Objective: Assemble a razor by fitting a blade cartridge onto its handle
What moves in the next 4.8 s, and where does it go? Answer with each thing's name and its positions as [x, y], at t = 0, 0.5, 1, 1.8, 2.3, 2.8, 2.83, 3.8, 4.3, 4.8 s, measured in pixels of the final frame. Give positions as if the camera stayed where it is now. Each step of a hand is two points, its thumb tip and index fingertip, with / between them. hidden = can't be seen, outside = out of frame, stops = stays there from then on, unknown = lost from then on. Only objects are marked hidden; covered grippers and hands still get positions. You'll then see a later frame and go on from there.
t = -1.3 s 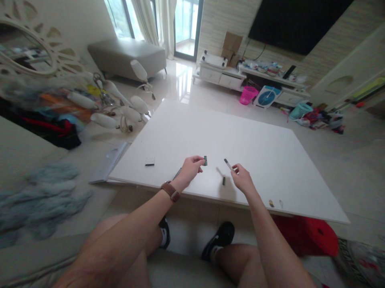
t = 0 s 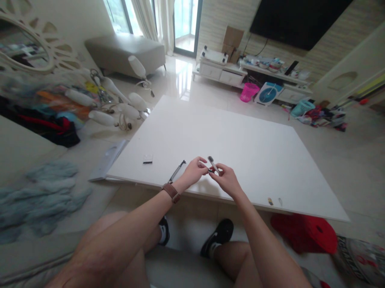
green and black blade cartridge: [211, 170] [228, 172] [227, 175] [234, 178] hidden hidden hidden [244, 179] stops
white toothbrush: [217, 169] [230, 171] [229, 174] [236, 178] [236, 174] [236, 170] [233, 170] [223, 177] [220, 177] [235, 181]
black and silver razor handle: [177, 170] [177, 170] [177, 170] [177, 170] [177, 170] [177, 170] [177, 170] [188, 171] [192, 171] [199, 173]
small black razor piece: [218, 179] [218, 179] [218, 179] [231, 181] hidden hidden hidden hidden hidden hidden
left hand: [208, 170]/[207, 164] [205, 166]/[205, 163] [204, 163]/[204, 161] [203, 163]/[204, 161] [203, 163]/[204, 161] [200, 163]/[201, 162] [199, 164]/[199, 161] [181, 177]/[184, 175] [185, 178]/[189, 176] [193, 180]/[197, 176]
right hand: [210, 173]/[209, 172] [228, 174]/[229, 176] [227, 178]/[228, 177] [234, 181]/[236, 178] [232, 176]/[228, 177] [234, 173]/[231, 172] [232, 173]/[230, 172] [224, 178]/[222, 177] [221, 178]/[221, 176] [214, 168]/[215, 169]

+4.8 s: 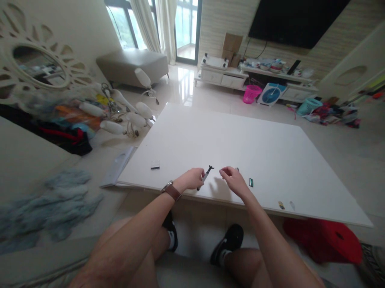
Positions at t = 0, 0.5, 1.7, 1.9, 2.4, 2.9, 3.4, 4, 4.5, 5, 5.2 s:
black and silver razor handle: [205, 177] [216, 179] [222, 174] [223, 174] [222, 175] [224, 176] [226, 175] [222, 175] [220, 179] [220, 181] [220, 182]
dark blade cartridge with green strip: [155, 168] [155, 168] [211, 175] [224, 172] [222, 175] [224, 174] [227, 174] [225, 171] [223, 165] [224, 167] [227, 165]
clear plastic cartridge case: [155, 163] [155, 163] [207, 176] [211, 176] [212, 177] [214, 177] [169, 159] [161, 160] stops
left hand: [200, 184]/[204, 180] [198, 170]/[197, 164] [204, 181]/[204, 175] [211, 182]/[212, 173] [210, 182]/[211, 174] [213, 183]/[215, 174] [170, 159]/[164, 155] [215, 181]/[215, 177] [224, 188]/[223, 187] [220, 189]/[223, 187] [215, 190]/[219, 191]
right hand: [221, 171]/[221, 173] [219, 168]/[218, 171] [219, 172]/[217, 174] [216, 173]/[218, 173] [218, 175]/[218, 180] [218, 175]/[218, 179] [221, 173]/[218, 176] [218, 171]/[217, 174] [219, 167]/[219, 168] [221, 167]/[221, 167] [224, 164]/[225, 166]

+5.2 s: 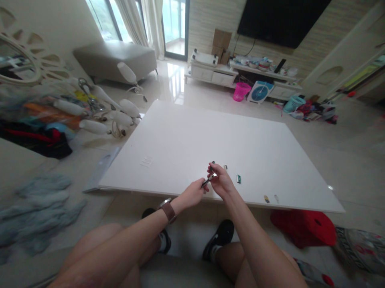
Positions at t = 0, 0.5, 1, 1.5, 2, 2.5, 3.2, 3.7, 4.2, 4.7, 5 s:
black and silver razor handle: [207, 182] [202, 172] [197, 176] [195, 180] [195, 181] [196, 183] [196, 181] [195, 179] [199, 180] stops
dark blade cartridge with green strip: [212, 164] [216, 161] [213, 163] [213, 166] [211, 163] [211, 163] [209, 166] [210, 167] [209, 165] [206, 163] [204, 164]
left hand: [203, 190]/[207, 190] [205, 171]/[206, 179] [203, 168]/[204, 174] [200, 171]/[204, 171] [200, 170]/[204, 171] [202, 170]/[206, 172] [203, 170]/[204, 174] [197, 167]/[204, 173] [205, 169]/[206, 176] stops
right hand: [211, 164]/[212, 165] [217, 160]/[219, 160] [212, 162]/[215, 161] [212, 164]/[214, 161] [210, 165]/[210, 163] [210, 165]/[211, 163] [210, 165]/[214, 165] [210, 165]/[215, 163] [211, 166]/[216, 165] [210, 164]/[211, 162] [209, 165]/[210, 164]

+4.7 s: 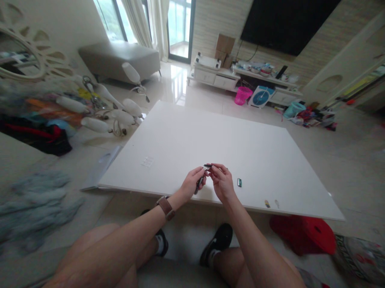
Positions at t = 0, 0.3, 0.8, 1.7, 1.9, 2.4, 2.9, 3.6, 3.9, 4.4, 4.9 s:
dark blade cartridge with green strip: [208, 166] [207, 166] [207, 165] [207, 166] [208, 166] [209, 166] [208, 166] [198, 169] [199, 172] [204, 169] [203, 166]
right hand: [212, 167]/[213, 165] [211, 167]/[212, 167] [212, 167]/[212, 167] [212, 169]/[213, 171] [213, 169]/[214, 172] [214, 170]/[214, 169] [212, 171]/[211, 164] [208, 171]/[205, 168] [202, 176]/[201, 170] [203, 172]/[204, 172] [204, 170]/[205, 171]

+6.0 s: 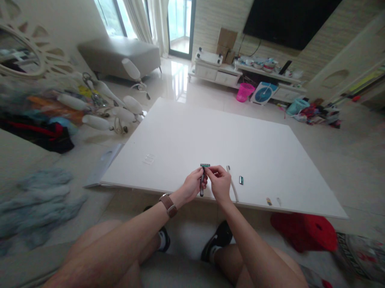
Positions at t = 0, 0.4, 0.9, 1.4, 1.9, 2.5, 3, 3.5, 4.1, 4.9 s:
left hand: [205, 168]/[207, 172] [204, 168]/[204, 177] [205, 179]/[203, 179] [205, 183]/[207, 178] [206, 183]/[208, 177] [204, 172]/[204, 179] [204, 172]/[204, 180] [204, 171]/[203, 180] [205, 170]/[205, 179] [206, 170]/[207, 178]

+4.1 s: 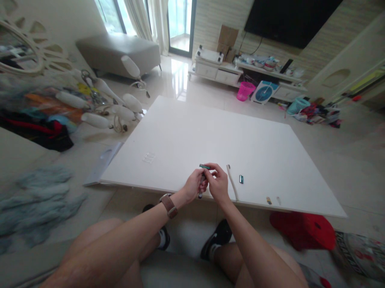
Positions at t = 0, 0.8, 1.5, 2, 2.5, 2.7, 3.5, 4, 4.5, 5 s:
black and silver razor handle: [202, 183] [201, 184] [202, 184] [202, 179] [202, 179] [202, 179] [199, 170] [195, 166] [167, 159] [176, 160]
left hand: [205, 169]/[205, 178] [206, 169]/[207, 177] [207, 169]/[208, 177] [208, 171]/[208, 177] [207, 172]/[208, 177] [207, 171]/[209, 175] [202, 168]/[203, 171] [199, 164]/[200, 168] [169, 159]/[171, 159] [177, 162]/[177, 161]

